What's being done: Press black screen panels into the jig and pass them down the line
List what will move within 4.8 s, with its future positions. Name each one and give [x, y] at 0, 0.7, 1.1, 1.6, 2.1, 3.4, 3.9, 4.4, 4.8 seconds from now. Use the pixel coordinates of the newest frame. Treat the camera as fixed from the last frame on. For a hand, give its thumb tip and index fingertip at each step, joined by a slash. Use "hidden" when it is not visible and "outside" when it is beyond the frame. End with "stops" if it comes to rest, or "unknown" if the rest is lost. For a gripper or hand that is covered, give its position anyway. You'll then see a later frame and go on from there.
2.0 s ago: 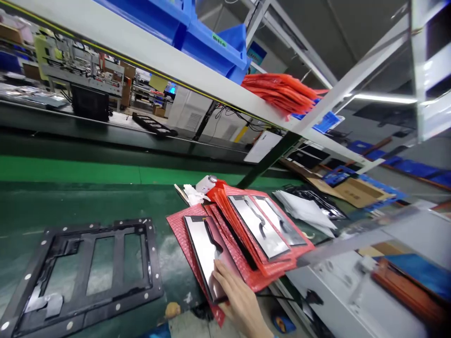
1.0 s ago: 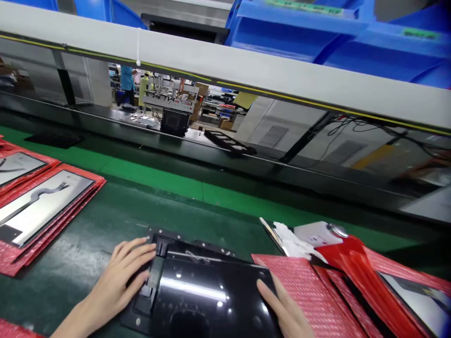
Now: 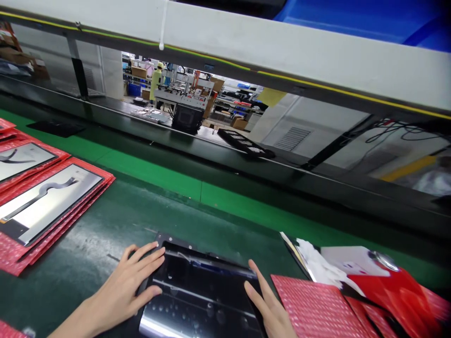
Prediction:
black screen panel: [203, 297] [203, 301] [204, 306] [203, 308] [194, 308] [191, 304] [185, 299] [191, 304] [195, 306]
left hand: [155, 285]/[167, 257] [153, 275]/[161, 248] [153, 280]/[167, 259] [156, 299]/[170, 263] [154, 292]/[167, 263] unknown
right hand: [249, 279]/[253, 260] [245, 279]/[250, 260] [245, 282]/[252, 261] [244, 280]/[251, 261] [256, 288]/[254, 275] outside/[260, 306] outside/[263, 303] outside/[258, 315] [242, 299]/[232, 274]

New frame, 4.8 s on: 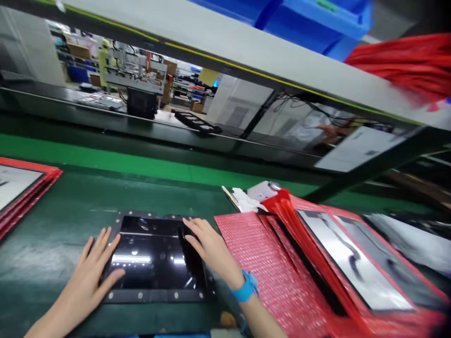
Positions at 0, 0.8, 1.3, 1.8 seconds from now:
left hand: [118, 267]/[118, 236] [125, 296]/[111, 237] [113, 263]/[119, 243] [101, 231]/[130, 232]
right hand: [189, 235]/[182, 222] [176, 218]/[165, 206] [178, 217]/[173, 209] [182, 210]/[181, 210]

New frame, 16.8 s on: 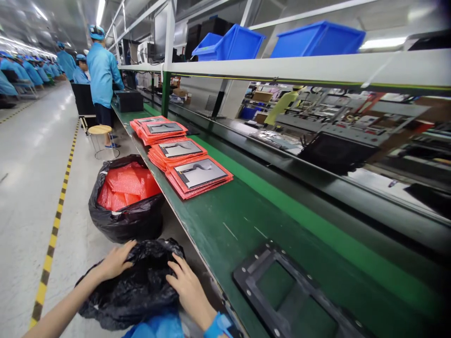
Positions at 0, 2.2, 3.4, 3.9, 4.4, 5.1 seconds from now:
black plastic trash bag: [135, 282] [164, 184] [164, 184] [164, 184] hidden hidden
stack of panels on red bubble sleeves: [199, 175] [202, 186] [200, 181] [199, 185] stops
small bundle of panels in red bubble wrap: [163, 129] [163, 129] hidden [171, 133] [197, 144] [335, 218]
left hand: [131, 264]/[134, 250] [182, 171]/[182, 172] unknown
right hand: [178, 279]/[166, 280] [202, 189]/[201, 189] [203, 151]/[205, 158] unknown

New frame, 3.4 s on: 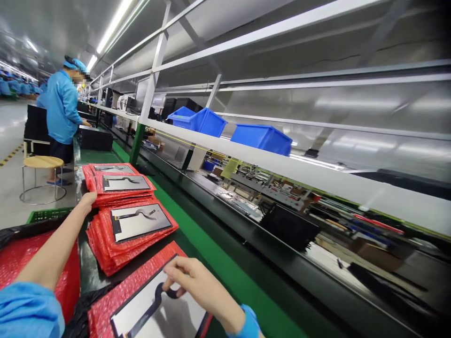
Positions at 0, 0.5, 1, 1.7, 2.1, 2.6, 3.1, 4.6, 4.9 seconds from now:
small bundle of panels in red bubble wrap: hidden [128, 194] [158, 232] outside outside outside outside outside outside

